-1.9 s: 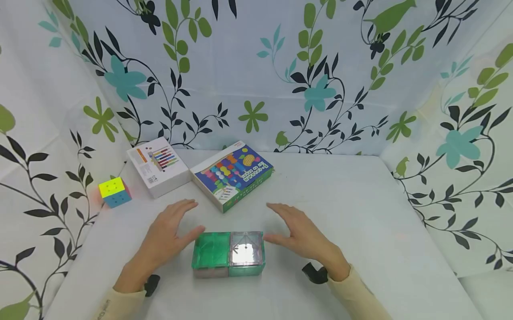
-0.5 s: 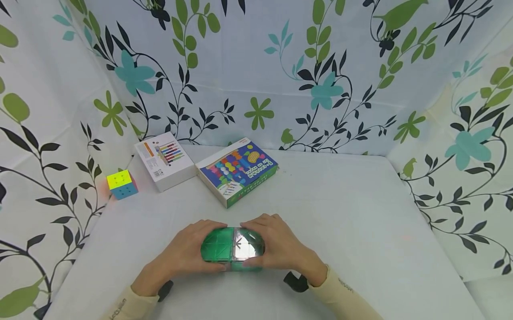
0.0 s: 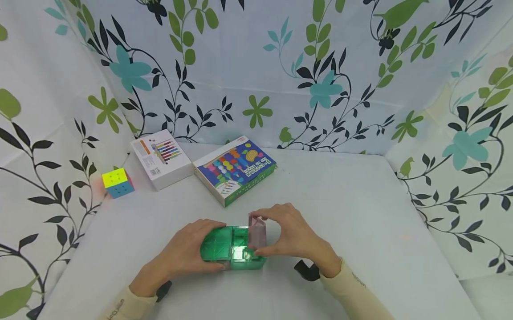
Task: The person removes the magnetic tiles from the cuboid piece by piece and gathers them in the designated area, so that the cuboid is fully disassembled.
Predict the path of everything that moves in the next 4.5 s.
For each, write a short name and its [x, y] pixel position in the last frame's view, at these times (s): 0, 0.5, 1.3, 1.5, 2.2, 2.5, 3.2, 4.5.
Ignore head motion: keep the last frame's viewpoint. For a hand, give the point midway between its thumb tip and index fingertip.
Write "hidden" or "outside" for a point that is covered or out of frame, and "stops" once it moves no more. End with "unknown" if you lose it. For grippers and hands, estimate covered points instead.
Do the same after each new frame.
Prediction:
pink square magnetic tile: [257, 232] [279, 208] [297, 181] stops
green square magnetic tile: hidden [264, 246] [264, 246] [264, 246] [264, 246] [264, 246] [264, 245] [317, 204]
right hand: [248, 234] [272, 210] [290, 182] [289, 182] [288, 179] [264, 197] [255, 251] [311, 203]

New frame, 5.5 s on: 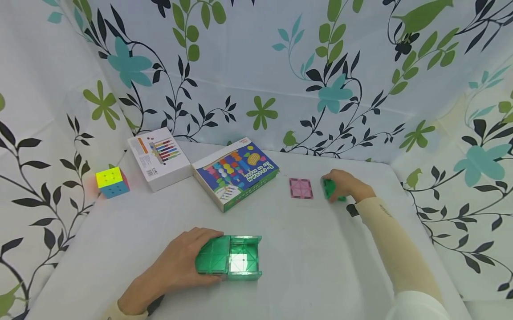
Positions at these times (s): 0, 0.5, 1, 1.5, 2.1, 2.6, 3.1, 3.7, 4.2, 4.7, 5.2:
green square magnetic tile: [245, 242] [245, 242] [245, 242] [245, 242] [247, 239] [282, 227] [351, 204] [373, 199] [368, 192] stops
right hand: [321, 189] [320, 190] [306, 189] [246, 240] [250, 236] [283, 223] [349, 197] [368, 190] [364, 184] [366, 184] [361, 188]

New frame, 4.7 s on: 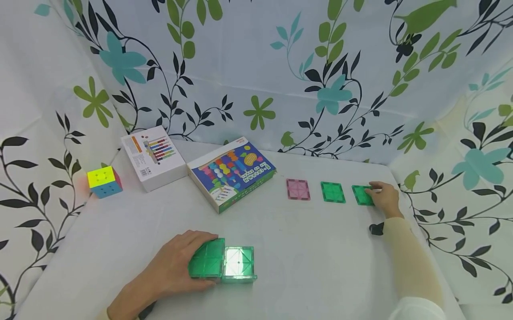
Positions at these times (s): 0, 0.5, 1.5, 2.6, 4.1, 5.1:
green square magnetic tile: [239, 279] [239, 279] [239, 280] [288, 240] [303, 227] [304, 226]
right hand: [364, 186] [359, 189] [232, 274] [280, 233] [292, 224] [233, 265]

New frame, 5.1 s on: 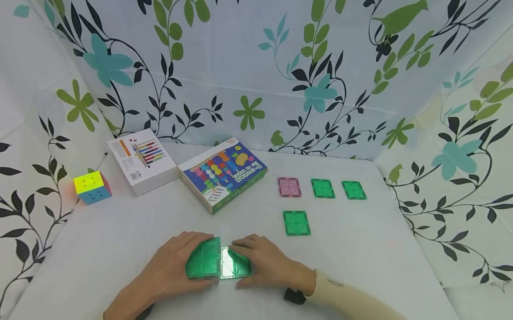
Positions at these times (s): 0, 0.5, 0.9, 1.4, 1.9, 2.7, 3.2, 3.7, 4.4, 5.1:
green square magnetic tile: [235, 262] [235, 262] [261, 254] [302, 233] [336, 223] stops
green square magnetic tile: [204, 258] [204, 258] [204, 258] [204, 258] [204, 258] [204, 258] [204, 258] [200, 258] [205, 258] [291, 231]
left hand: [211, 256] [211, 257] [211, 257] [213, 257] [212, 257] [212, 256] [198, 253] [191, 259] stops
right hand: [228, 264] [231, 263] [256, 255] [297, 234] [330, 222] [312, 215] [217, 255] [201, 258] [208, 259] [291, 231]

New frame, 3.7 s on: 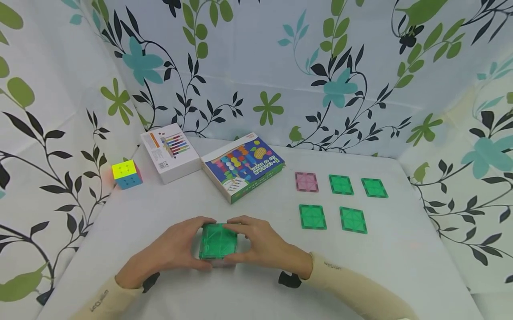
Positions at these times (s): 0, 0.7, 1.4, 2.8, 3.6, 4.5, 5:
green square magnetic tile: [219, 241] [223, 241] [305, 221] [387, 219] stops
left hand: [210, 243] [213, 243] [213, 242] [213, 242] [213, 242] [208, 230] [205, 243]
right hand: [220, 242] [226, 243] [306, 223] [382, 222] [363, 207] [223, 225] [225, 225]

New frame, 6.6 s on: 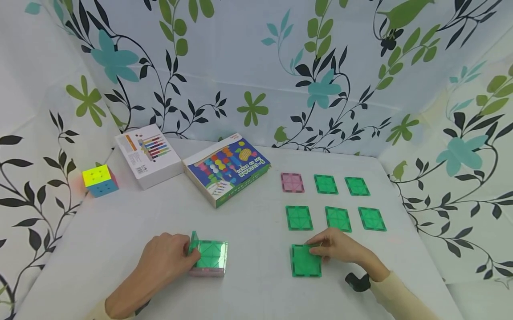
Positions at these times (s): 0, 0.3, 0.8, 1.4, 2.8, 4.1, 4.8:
pink square magnetic tile: [207, 272] [207, 272] [207, 272] [207, 272] [217, 270] [348, 252] [350, 256]
right hand: [304, 248] [303, 253] [298, 263] [285, 258] [215, 266] [341, 241] [340, 245]

